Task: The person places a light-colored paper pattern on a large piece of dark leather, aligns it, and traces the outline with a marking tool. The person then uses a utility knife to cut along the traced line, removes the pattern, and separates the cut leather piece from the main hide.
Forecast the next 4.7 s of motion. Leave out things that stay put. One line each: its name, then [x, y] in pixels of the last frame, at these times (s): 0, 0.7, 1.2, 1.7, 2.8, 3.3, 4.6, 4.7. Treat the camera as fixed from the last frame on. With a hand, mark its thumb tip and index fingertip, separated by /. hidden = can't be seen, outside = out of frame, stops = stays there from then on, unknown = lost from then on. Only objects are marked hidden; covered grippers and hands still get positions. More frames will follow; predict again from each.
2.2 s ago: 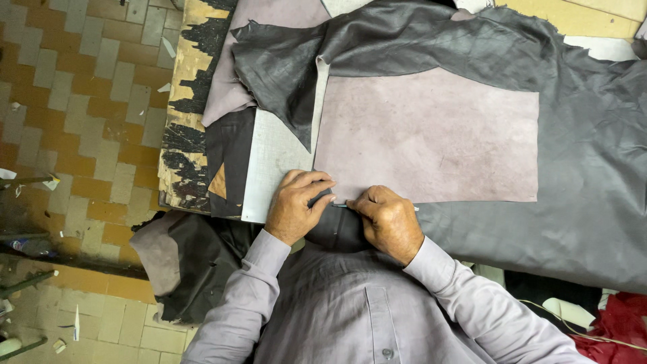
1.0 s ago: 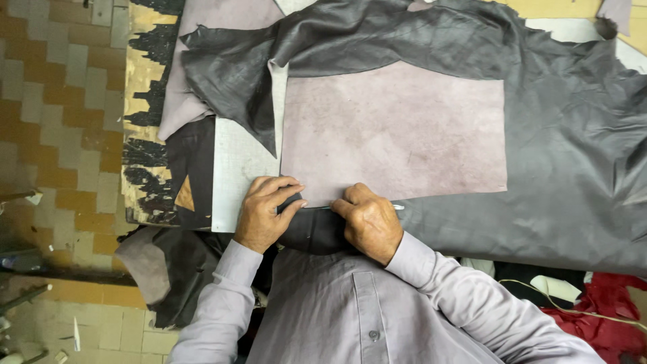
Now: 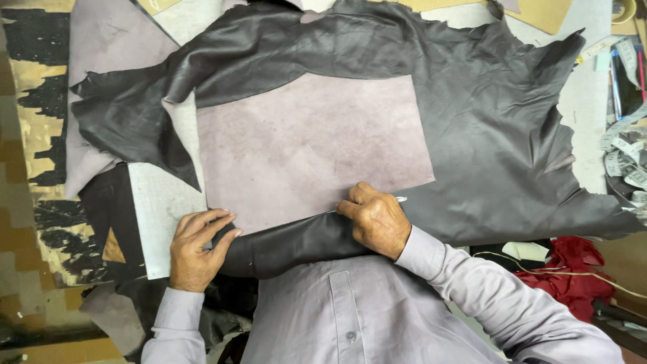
teal utility knife: [400, 199] [462, 186] [511, 175] [459, 170] [441, 173] [445, 171] [456, 186] [440, 184]
mauve leather pattern panel: [313, 148] [313, 148] [313, 148] [313, 148] [327, 170] [326, 172] [363, 186] [360, 229]
left hand: [239, 232]/[233, 217] [229, 237]/[224, 222] [230, 238]/[222, 221] [230, 214]/[189, 189] [221, 172]/[187, 151] [210, 109]/[215, 110] [296, 258]/[294, 252] [307, 293]/[304, 284]
right hand: [358, 217]/[337, 208] [418, 203]/[401, 193] [464, 189]/[446, 181] [453, 180]/[449, 159] [417, 179]/[420, 173] [419, 174]/[422, 180] [416, 187]/[454, 142] [425, 193]/[424, 153]

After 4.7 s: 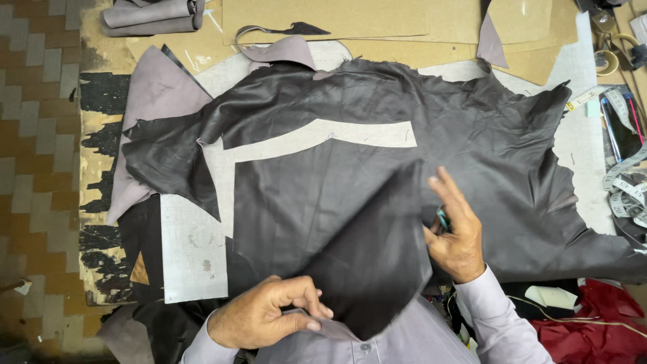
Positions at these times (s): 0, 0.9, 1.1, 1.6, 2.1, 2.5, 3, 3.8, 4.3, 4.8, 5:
teal utility knife: [443, 219] [415, 152] [469, 131] [441, 157] [454, 308] [460, 258] [437, 242] [442, 254] stops
mauve leather pattern panel: [364, 258] [346, 220] [360, 171] [345, 208] [343, 248] [338, 247] [331, 246] [331, 241] stops
dark leather panel: [298, 197] [293, 161] [308, 154] [349, 133] stops
left hand: [315, 321]/[312, 312] [256, 216]/[247, 215] [258, 154]/[252, 153] [285, 268]/[312, 271] [219, 258]/[240, 259] [246, 224]/[248, 218] [318, 178]/[308, 130] [294, 211]/[309, 172] [289, 210]/[296, 184] [304, 207]/[307, 143] [308, 202]/[298, 127]
right hand: [429, 228]/[427, 190] [397, 165]/[407, 155] [440, 134]/[449, 132] [418, 174]/[429, 133] [448, 288]/[432, 269] [433, 257]/[444, 241] [423, 237]/[435, 232] [430, 242]/[444, 243] stops

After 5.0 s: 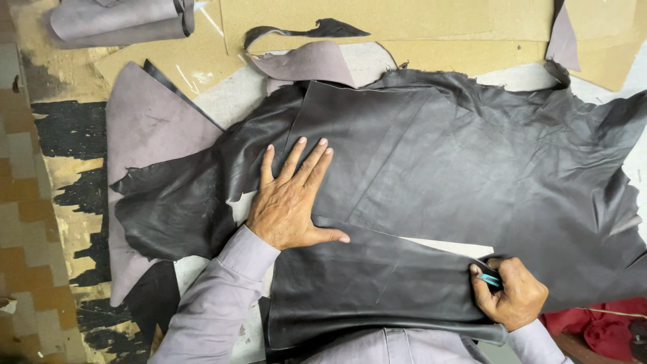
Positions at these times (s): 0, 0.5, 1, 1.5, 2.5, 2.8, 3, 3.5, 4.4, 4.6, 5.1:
teal utility knife: [489, 279] [519, 274] [518, 245] [514, 237] outside [498, 232] [495, 237] [485, 231] [489, 233] [520, 197] [556, 216]
mauve leather pattern panel: [374, 283] [388, 284] [385, 282] [390, 271] [446, 183] [400, 160] [400, 158] [459, 169] [389, 226] [396, 262] [393, 180]
left hand: [347, 241]/[326, 150] [311, 256]/[305, 224] [290, 252]/[272, 240] [288, 247]/[275, 234] [250, 187]/[261, 174] [268, 159]/[279, 148] [296, 156]/[267, 134] [420, 188]/[415, 168] [388, 242]/[394, 184] [363, 272]/[401, 226] [372, 149]/[379, 106]
right hand: [475, 263]/[492, 269] [493, 278]/[505, 253] [490, 246]/[507, 239] [484, 240]/[498, 234] [619, 225]/[623, 227] [498, 225]/[496, 217] [486, 235]/[492, 221] [473, 232]/[485, 216] [468, 234]/[487, 214] [477, 226]/[527, 181] [443, 196]/[466, 163]

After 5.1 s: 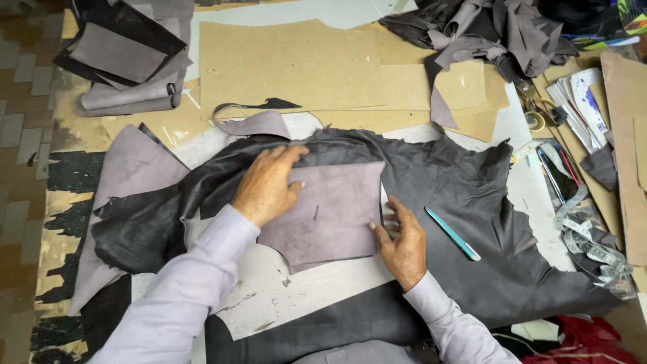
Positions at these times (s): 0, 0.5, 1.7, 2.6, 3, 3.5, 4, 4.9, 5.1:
mauve leather pattern panel: [326, 212] [324, 212] [325, 212] [316, 171] [317, 172] [321, 173] stops
left hand: [303, 185]/[305, 154] [302, 255]/[268, 215] [291, 213]/[261, 191] [284, 200]/[249, 175] [303, 217]/[271, 189] [297, 205]/[258, 183] [301, 214]/[264, 183] [308, 225]/[298, 198] [310, 224]/[300, 198]
right hand: [372, 228]/[386, 200] [362, 223]/[386, 192] [365, 205]/[376, 181] [369, 195]/[397, 168] [367, 206]/[393, 182] [368, 204]/[369, 198] [548, 156]/[645, 156] [363, 218]/[396, 185] [364, 210]/[390, 181]

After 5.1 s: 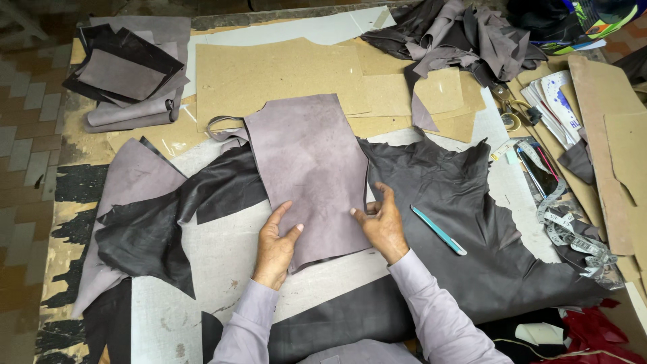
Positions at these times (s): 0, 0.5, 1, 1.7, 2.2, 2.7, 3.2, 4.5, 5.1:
mauve leather pattern panel: [311, 180] [324, 216] stops
folded mauve leather piece: [136, 180] [136, 180] [136, 180] [133, 176] [95, 182] [151, 258] [292, 319] [396, 292] [399, 328]
left hand: [302, 226]/[292, 202] [315, 267]/[302, 237] [336, 224]/[317, 182] [128, 199]/[92, 197] [90, 192]/[94, 186] [119, 291]/[124, 258] [264, 271]/[297, 260] [352, 264]/[369, 269] [349, 250]/[364, 255]
right hand: [354, 212]/[377, 184] [378, 238]/[376, 225] [379, 242]/[378, 231] [395, 234]/[403, 224] [405, 233]/[413, 225] [341, 278]/[340, 247] [305, 363]/[298, 343] [417, 276]/[433, 230] outside

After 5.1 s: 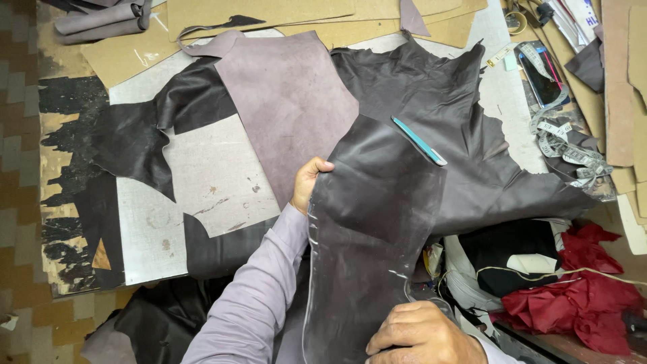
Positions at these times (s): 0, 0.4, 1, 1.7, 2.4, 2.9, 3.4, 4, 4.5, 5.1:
folded mauve leather piece: [369, 227] [363, 221] [368, 263] [347, 228] [341, 226] stops
left hand: [330, 163]/[344, 167] [338, 178]/[350, 181] [315, 299]/[335, 258] [303, 250]/[297, 242] [300, 242]/[290, 221] [296, 237]/[283, 224] [294, 232]/[286, 226] [295, 229]/[287, 221] [295, 230]/[287, 225] [294, 230]/[289, 229]
right hand: outside/[374, 358] [400, 289]/[399, 277] [416, 255]/[427, 240] [389, 225]/[394, 214] [389, 218]/[394, 209] [386, 218]/[387, 208] [387, 217]/[388, 209] [387, 216]/[388, 207] [387, 214]/[388, 207] [379, 204]/[392, 184]

